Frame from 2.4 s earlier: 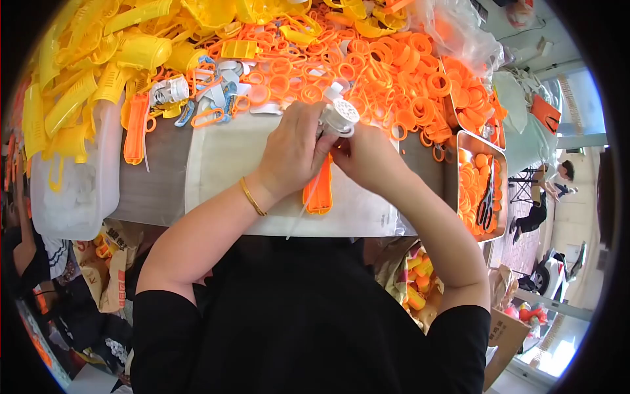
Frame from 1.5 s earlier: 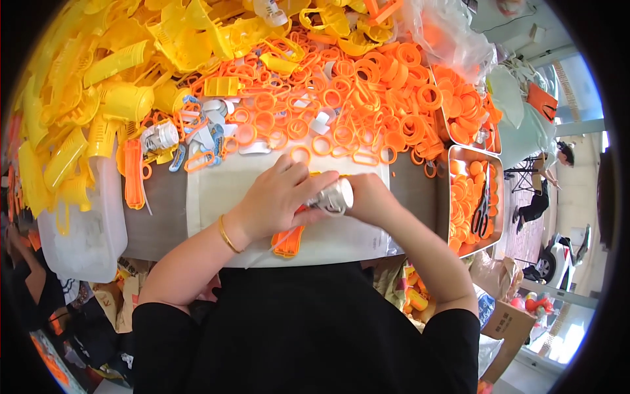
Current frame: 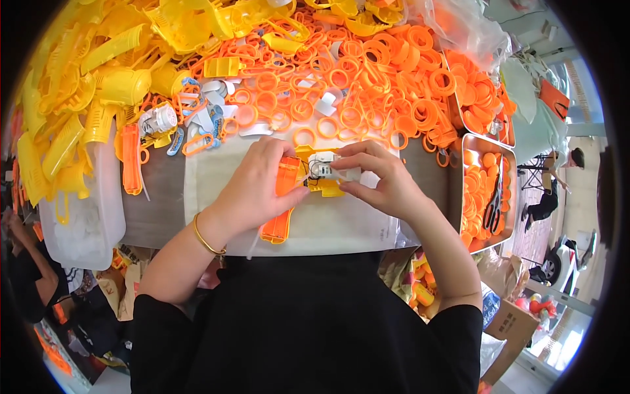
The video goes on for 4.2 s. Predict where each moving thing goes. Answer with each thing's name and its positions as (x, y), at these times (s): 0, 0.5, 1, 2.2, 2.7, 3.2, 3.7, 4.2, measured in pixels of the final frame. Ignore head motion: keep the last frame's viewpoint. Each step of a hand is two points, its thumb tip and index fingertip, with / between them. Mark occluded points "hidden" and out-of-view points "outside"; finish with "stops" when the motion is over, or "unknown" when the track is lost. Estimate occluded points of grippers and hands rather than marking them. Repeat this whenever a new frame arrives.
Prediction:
yellow toy gun shell half: (330, 187) (329, 181) (329, 183) (323, 195) (337, 183) (277, 171) stops
orange battery holder: (281, 202) (279, 202) (277, 203) (275, 226) (284, 220) (291, 194) stops
left hand: (301, 192)/(292, 154) (303, 187)/(290, 150) (302, 189)/(291, 146) (317, 186)/(318, 167) (326, 185)/(330, 158) (258, 82)/(255, 69) (225, 120)/(214, 111) (293, 157)/(297, 133)
right hand: (343, 188)/(333, 166) (345, 170)/(336, 148) (343, 174)/(332, 154) (340, 214)/(323, 209) (308, 90)/(319, 84) (339, 69)/(338, 55) (260, 74)/(265, 65) (291, 76)/(306, 74)

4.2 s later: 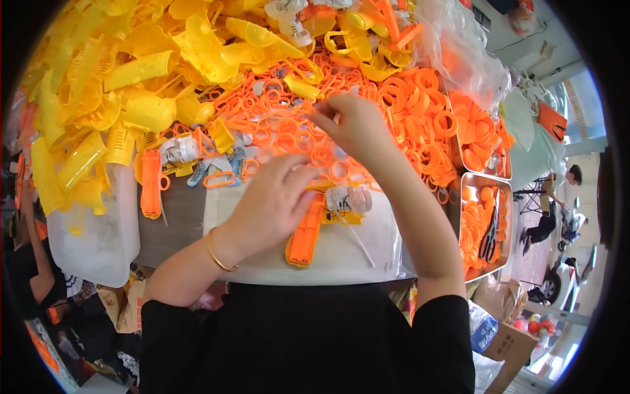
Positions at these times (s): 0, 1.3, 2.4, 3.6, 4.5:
yellow toy gun shell half: (335, 216) (371, 248) (401, 202) (409, 218) (409, 218)
orange battery holder: (306, 231) (327, 271) (409, 227) (418, 228) (418, 228)
white motor unit with wires: (348, 200) (376, 229) hidden hidden hidden
yellow toy gun shell half: hidden (248, 58) (248, 58) (349, 216) (341, 221)
orange battery holder: hidden hidden (386, 17) (379, 3) (420, 166)
white motor unit with wires: hidden hidden outside outside (336, 116)
orange ring trigger: (323, 113) (348, 257) hidden hidden hidden
left hand: (310, 197)/(315, 175) (355, 245)/(361, 216) (395, 209)/(402, 181) (316, 236)/(322, 231) (330, 79)/(346, 97)
right hand: (311, 119)/(323, 117) (374, 164)/(413, 125) (358, 63)/(369, 50) (373, 14)/outside (416, 151)/(410, 114)

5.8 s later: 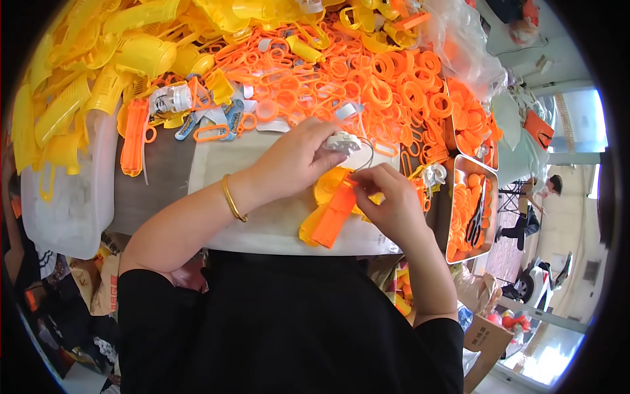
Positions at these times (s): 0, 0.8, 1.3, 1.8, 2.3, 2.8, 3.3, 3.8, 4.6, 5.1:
yellow toy gun shell half: (328, 192) (322, 191) (313, 184) (313, 184) (313, 184) (313, 184) (348, 189) (338, 188) (353, 182) (364, 183)
orange battery holder: (335, 214) (330, 215) (321, 206) (322, 206) (322, 206) (322, 206) (319, 223) (316, 218) (316, 217) (311, 222)
white motor unit with wires: (342, 144) (325, 145) (287, 135) (273, 121) (290, 103) (302, 128) (349, 166) (339, 160) (338, 160) (341, 178)
left hand: (340, 158)/(339, 132) (325, 163)/(323, 133) (272, 138)/(295, 111) (279, 129)/(281, 96) (291, 96)/(296, 75) (314, 146)/(313, 101) (341, 184)/(356, 140) (331, 179)/(339, 133) (326, 177)/(337, 134) (328, 196)/(338, 147)
right hand: (355, 188)/(355, 177) (341, 191)/(342, 182) (331, 163)/(330, 148) (302, 159)/(298, 134) (317, 136)/(314, 122) (336, 166)/(338, 154) (349, 198)/(357, 192) (335, 185)/(347, 185) (339, 183)/(349, 178) (339, 198)/(346, 146)

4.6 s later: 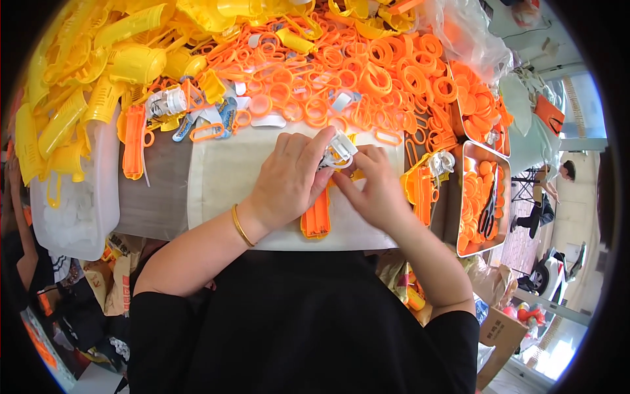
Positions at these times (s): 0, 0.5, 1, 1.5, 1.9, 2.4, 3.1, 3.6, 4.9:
yellow toy gun shell half: (352, 174) (361, 175) (313, 142) (323, 152) (325, 160) (337, 173) (339, 172) (338, 169) (346, 194)
orange battery holder: (315, 212) (309, 217) (296, 199) (297, 195) (296, 200) (292, 196) (288, 193) hidden (310, 225)
white motor unit with wires: (338, 152) (341, 170) (319, 167) (350, 173) (332, 167) (334, 156) (330, 151) (335, 165) (340, 180)
left hand: (326, 170)/(332, 124) (329, 189)/(334, 139) (313, 189)/(299, 147) (311, 193)/(311, 162) (310, 189)/(309, 148) (310, 187)/(302, 147) (313, 181)/(300, 139) (325, 178)/(318, 165) (313, 206)/(326, 169)
right hand: (341, 176)/(351, 170) (341, 191)/(343, 137) (337, 183)/(312, 144) (347, 196)/(343, 148) (350, 176)/(330, 152) (348, 174)/(342, 149) (343, 168)/(335, 146) (337, 183)/(334, 161) (359, 215)/(356, 198)

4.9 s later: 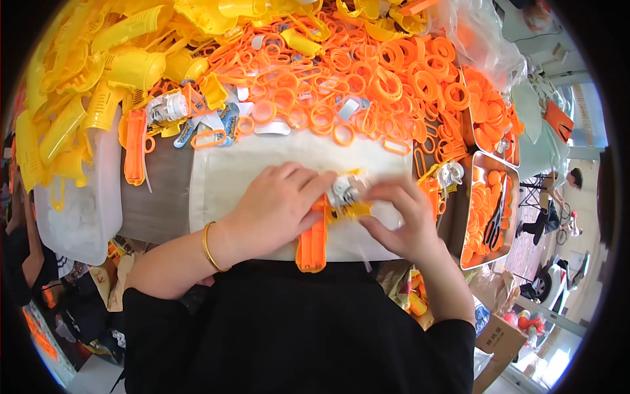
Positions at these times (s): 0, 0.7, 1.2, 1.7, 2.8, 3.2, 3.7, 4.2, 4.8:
yellow toy gun shell half: (350, 209) (329, 191) (333, 184) (311, 178) (323, 173) (325, 172) (324, 168) (322, 169) hidden
orange battery holder: (313, 236) (274, 228) (279, 225) (279, 216) (282, 213) (283, 213) (282, 213) (281, 212) (393, 185)
white motor unit with wires: (345, 190) (329, 170) (331, 163) (327, 154) (320, 151) (321, 150) (319, 148) (318, 148) hidden
orange ring trigger: hidden hidden (259, 87) (307, 191) (302, 198) (303, 200) (301, 198) (302, 195) (414, 170)
small orange plastic piece: hidden hidden hidden (330, 173) (332, 166) (332, 177) (408, 128) hidden hidden
left hand: (317, 216)/(331, 179) (315, 188)/(312, 156) (314, 179)/(316, 144) (302, 164)/(311, 143) (307, 175)/(307, 143) (303, 173)/(304, 142) (304, 172)/(304, 140) (300, 174)/(301, 140) (406, 158)/(413, 128)
right hand: (364, 226)/(361, 209) (355, 208)/(361, 202) (270, 93)/(270, 88) (312, 208)/(316, 200) (343, 178)/(355, 168) (333, 173)/(347, 164) (381, 136)/(385, 121) (356, 184)/(357, 162) (418, 129)/(428, 99)

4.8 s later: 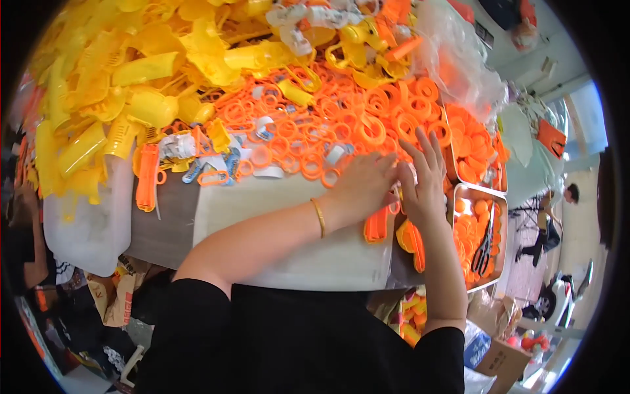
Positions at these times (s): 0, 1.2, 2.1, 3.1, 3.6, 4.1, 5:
orange battery holder: (376, 221) (400, 199) stops
yellow toy gun shell half: hidden (326, 230) (341, 218) (341, 218) (345, 204) (347, 217) (330, 222)
orange battery holder: hidden hidden hidden (396, 26) (331, 214) (322, 234) (302, 230)
white motor unit with wires: hidden hidden hidden (456, 52) (367, 165) (364, 175) (346, 172)
orange ring trigger: (394, 207) hidden (411, 198) stops
left hand: (389, 196)/(395, 169) (291, 223)/(300, 216) (334, 41)/(342, 17) (370, 48)/(375, 25) (320, 218)/(315, 178) (318, 218)/(317, 196) (299, 209)/(295, 202)
right hand: (399, 169)/(407, 141) (368, 79)/(375, 73) (398, 40)/(407, 39) (435, 52)/(438, 35) (362, 169)/(368, 143) (347, 185)/(356, 162) (332, 181)/(339, 162)

